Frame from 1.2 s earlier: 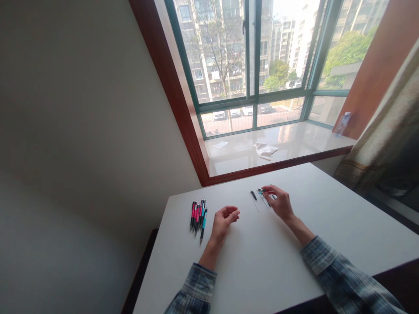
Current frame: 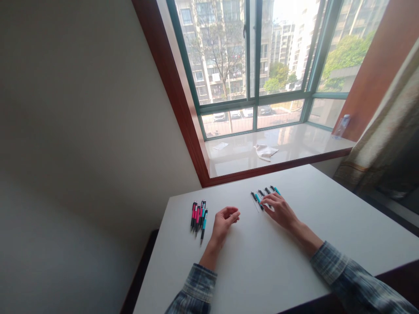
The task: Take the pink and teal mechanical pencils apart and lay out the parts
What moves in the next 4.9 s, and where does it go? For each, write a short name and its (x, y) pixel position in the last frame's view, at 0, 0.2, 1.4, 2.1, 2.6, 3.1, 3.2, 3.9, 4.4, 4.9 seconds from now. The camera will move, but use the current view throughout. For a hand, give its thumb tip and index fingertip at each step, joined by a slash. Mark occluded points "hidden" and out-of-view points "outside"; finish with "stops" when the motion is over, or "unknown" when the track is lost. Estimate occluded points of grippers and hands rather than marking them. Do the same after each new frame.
teal mechanical pencil (barrel): (204, 225) (204, 225) (204, 225) (204, 225) (204, 225) (214, 224) (219, 226) (230, 223) (236, 223) (236, 224)
black pencil grip section: (202, 236) (202, 236) (202, 236) (202, 236) (204, 235) (206, 234) (209, 232) (232, 220) (238, 221) (238, 221)
small metal pencil tip: (200, 243) (200, 243) (200, 243) (200, 243) (202, 240) (203, 237) (203, 236) (236, 216) (242, 219) (241, 219)
left hand: (241, 213)/(239, 211) (242, 212)/(239, 212) (243, 215)/(240, 208) (242, 214)/(241, 209) (217, 232)/(213, 227) (203, 240)/(203, 240) (206, 236)/(204, 236) (235, 221)/(233, 220) (241, 224)/(243, 222) (240, 223)/(243, 221)
right hand: (264, 205)/(260, 205) (258, 203)/(255, 203) (257, 196)/(256, 200) (257, 195)/(255, 197) (244, 216)/(240, 218) (244, 216)/(241, 219) (244, 215)/(241, 218) (242, 211)/(248, 223) (240, 214)/(241, 226) (240, 214)/(248, 225)

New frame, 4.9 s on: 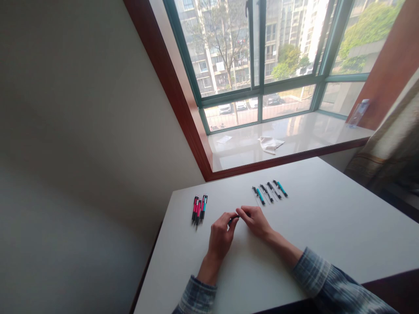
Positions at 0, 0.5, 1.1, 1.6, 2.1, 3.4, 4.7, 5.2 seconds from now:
teal mechanical pencil (barrel): (231, 221) (227, 221) (226, 221) (222, 220) (222, 219) (225, 221) (229, 220) (230, 225)
small metal pencil tip: (238, 215) (235, 212) (238, 208) (246, 194) stops
left hand: (237, 219)/(240, 217) (232, 216)/(235, 214) (231, 215)/(234, 216) (227, 215)/(230, 212) (229, 217)/(233, 212) (233, 217)/(235, 212) (234, 215)/(236, 214) (235, 215)/(238, 213)
right hand: (237, 210)/(246, 221) (235, 211)/(235, 213) (239, 209)/(238, 204) (248, 195)/(246, 189) (247, 189)/(239, 184) (233, 208)/(240, 220) (235, 208)/(234, 204) (234, 212)/(233, 199)

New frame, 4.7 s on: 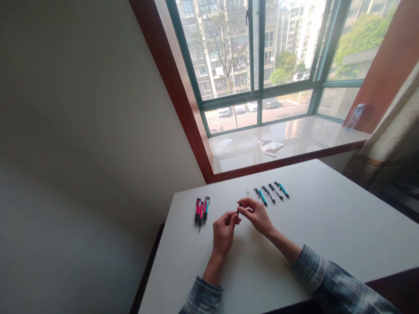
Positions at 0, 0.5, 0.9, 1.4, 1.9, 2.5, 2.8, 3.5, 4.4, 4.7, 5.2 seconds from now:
teal mechanical pencil (barrel): (234, 219) (237, 224) (238, 225) (238, 225) (238, 224) (237, 228) (235, 230) (236, 224) stops
black pencil grip section: (238, 212) (238, 210) (237, 210) (238, 210) (239, 210) (234, 211) (232, 211) (228, 205) (252, 190) (251, 193) (249, 194)
right hand: (239, 207)/(238, 204) (238, 212)/(237, 199) (240, 213)/(238, 199) (239, 213)/(237, 199) (239, 212)/(237, 201) (236, 212)/(232, 202) (232, 216)/(231, 204) (232, 208)/(228, 191) (253, 191)/(252, 180) (251, 194)/(250, 184) (249, 195)/(249, 187)

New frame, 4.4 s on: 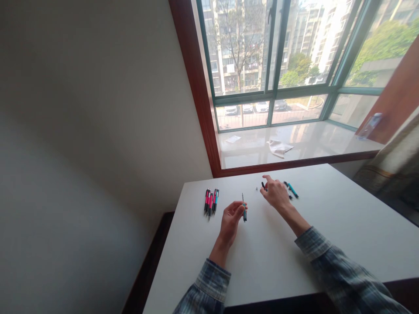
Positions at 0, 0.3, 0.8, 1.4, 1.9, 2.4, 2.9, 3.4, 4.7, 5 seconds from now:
teal mechanical pencil (barrel): (245, 214) (245, 215) (245, 215) (239, 213) (236, 212) (235, 211) (234, 208) (227, 207) stops
thin inner lead tube: (243, 198) (244, 199) (244, 199) (246, 198) (253, 200) (246, 204) (248, 216) (256, 208) (261, 203) (262, 202)
left hand: (244, 207)/(245, 205) (245, 208)/(246, 206) (245, 208)/(246, 207) (245, 205)/(244, 205) (246, 206)/(245, 207) (246, 207)/(245, 206) (242, 204)/(242, 207) (233, 202)/(232, 204) (237, 202)/(237, 206) (238, 202)/(237, 205)
right hand: (263, 187)/(263, 177) (260, 190)/(260, 180) (259, 191)/(258, 183) (250, 204)/(245, 201) (261, 193)/(258, 194) (245, 209)/(243, 210) (244, 215)/(242, 209) (253, 207)/(251, 208) (260, 202)/(257, 203) (260, 202)/(257, 203)

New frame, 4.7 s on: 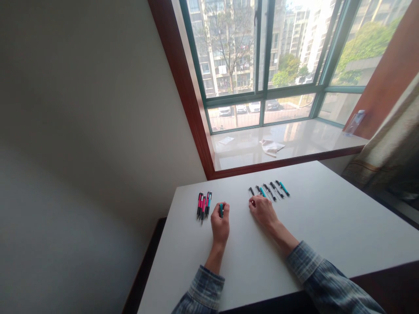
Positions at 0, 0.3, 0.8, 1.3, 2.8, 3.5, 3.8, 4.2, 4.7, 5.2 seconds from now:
teal mechanical pencil (barrel): (221, 209) (222, 209) (223, 209) (236, 213) (231, 213) (231, 213) (231, 212) (231, 212) (229, 207) (230, 212)
thin inner lead tube: (252, 203) (253, 203) (254, 202) (242, 209) (251, 198) stops
left hand: (228, 204)/(229, 208) (229, 204)/(229, 207) (230, 204)/(230, 208) (242, 212)/(244, 214) (238, 210)/(238, 204) (238, 209)/(238, 204) (238, 209)/(238, 204) (238, 209)/(238, 205) (232, 208)/(236, 200) (230, 205)/(229, 203)
right hand: (252, 202)/(250, 204) (252, 202)/(250, 204) (253, 202)/(250, 203) (244, 208)/(242, 204) (253, 189)/(250, 187) (257, 186)/(253, 184) (256, 189)/(253, 188) (256, 189)/(252, 188) (256, 188)/(252, 188) (233, 227)/(235, 223)

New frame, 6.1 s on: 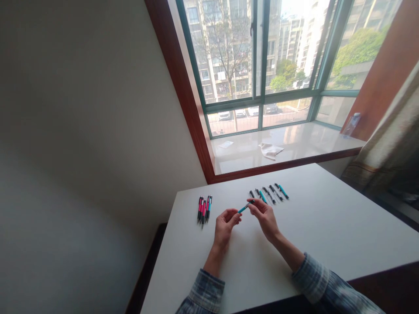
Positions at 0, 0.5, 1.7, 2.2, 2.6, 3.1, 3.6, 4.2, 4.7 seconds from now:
teal mechanical pencil (barrel): (245, 208) (253, 202) (266, 225) (262, 221) (258, 208) (258, 201) stops
left hand: (241, 214)/(239, 212) (238, 211)/(236, 211) (249, 264)/(253, 268) (233, 208)/(232, 208) (233, 210)/(232, 209) (233, 209)/(232, 209) (234, 210)/(233, 209) (242, 215)/(239, 206) (243, 216)/(240, 205)
right hand: (250, 204)/(247, 201) (258, 201)/(253, 197) (271, 237)/(260, 235) (267, 236)/(261, 237) (262, 219)/(257, 222) (260, 210)/(255, 211) (260, 208)/(255, 210) (244, 215)/(241, 214) (244, 215)/(242, 215)

